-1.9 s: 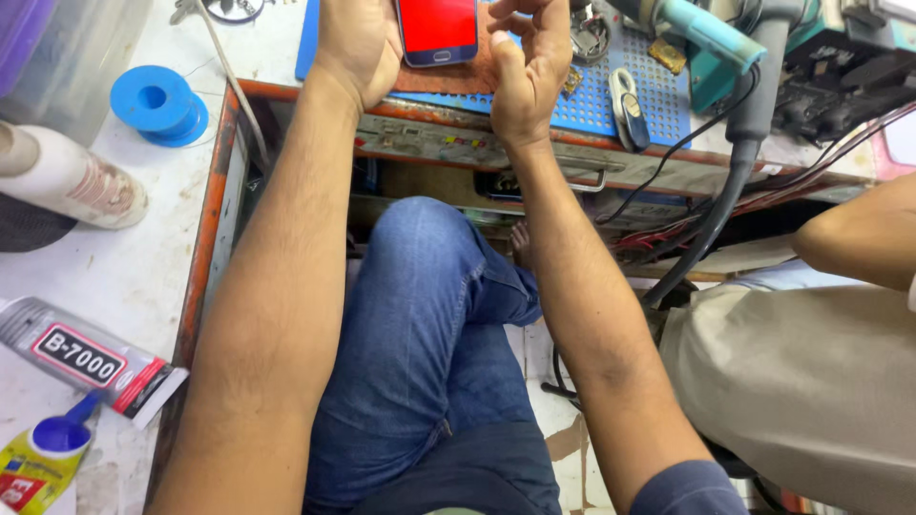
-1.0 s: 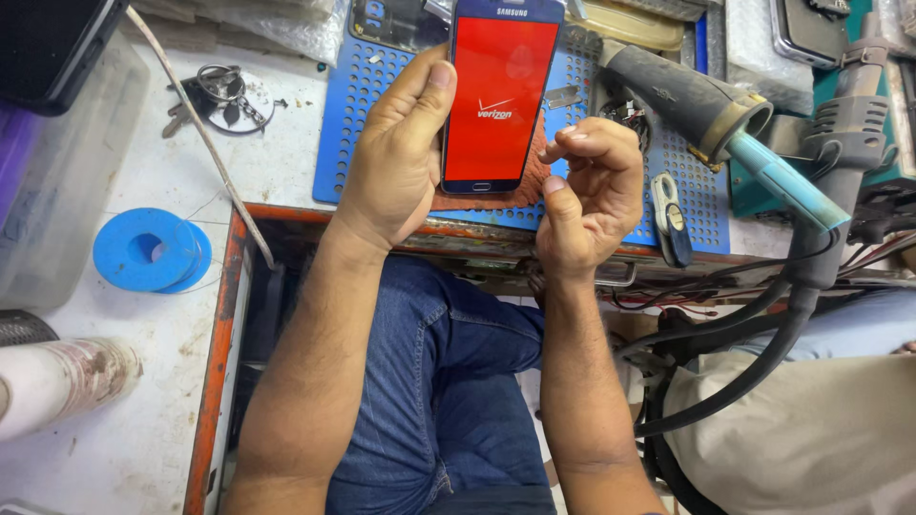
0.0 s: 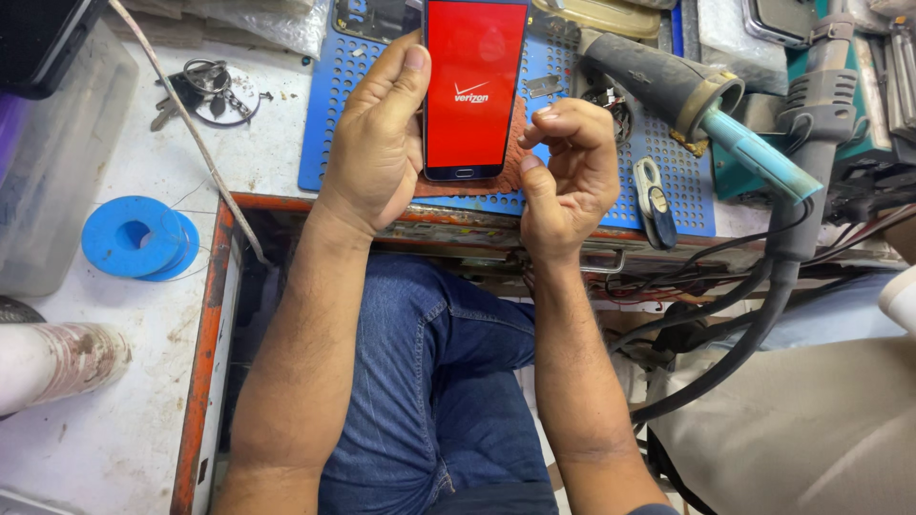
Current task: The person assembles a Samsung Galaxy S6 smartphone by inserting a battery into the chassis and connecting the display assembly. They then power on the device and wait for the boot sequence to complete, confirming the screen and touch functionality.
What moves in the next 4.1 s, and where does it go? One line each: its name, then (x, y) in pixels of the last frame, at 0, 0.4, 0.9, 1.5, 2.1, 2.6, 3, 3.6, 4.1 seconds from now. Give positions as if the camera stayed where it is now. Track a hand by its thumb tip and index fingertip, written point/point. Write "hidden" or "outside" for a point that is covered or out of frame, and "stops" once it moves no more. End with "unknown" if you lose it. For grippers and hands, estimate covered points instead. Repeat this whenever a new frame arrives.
left hand: (413, 52)/(459, 28) (418, 59)/(463, 32) (424, 49)/(473, 30) (428, 51)/(474, 37) (427, 53)/(472, 43) (426, 48)/(474, 34) (430, 52)/(476, 38) stops

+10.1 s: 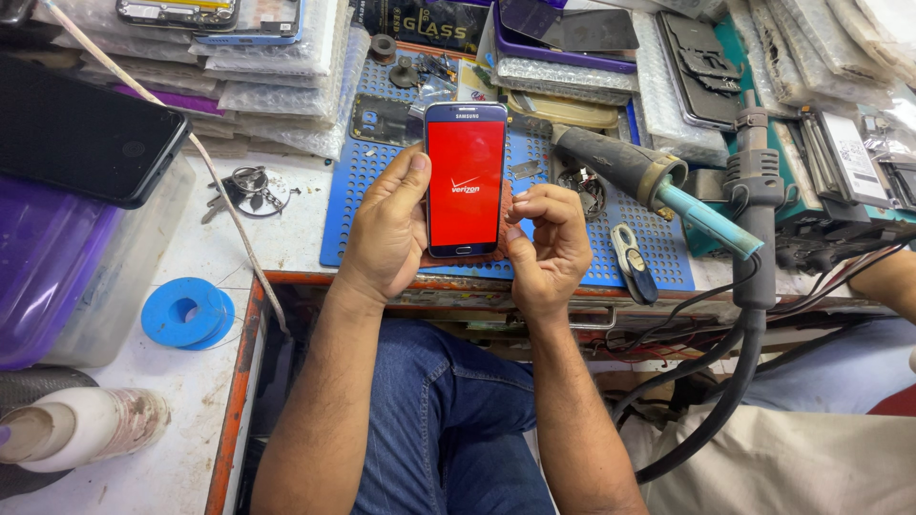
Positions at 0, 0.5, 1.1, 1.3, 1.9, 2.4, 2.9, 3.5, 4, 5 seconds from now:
right hand: (513, 226)/(523, 209) (513, 226)/(523, 208) (513, 226)/(524, 208) (514, 226)/(524, 208) (514, 226)/(525, 208) (514, 227)/(524, 208) (455, 261)/(443, 235) (517, 209)/(557, 143) (507, 230)/(504, 189) (504, 248)/(486, 229)

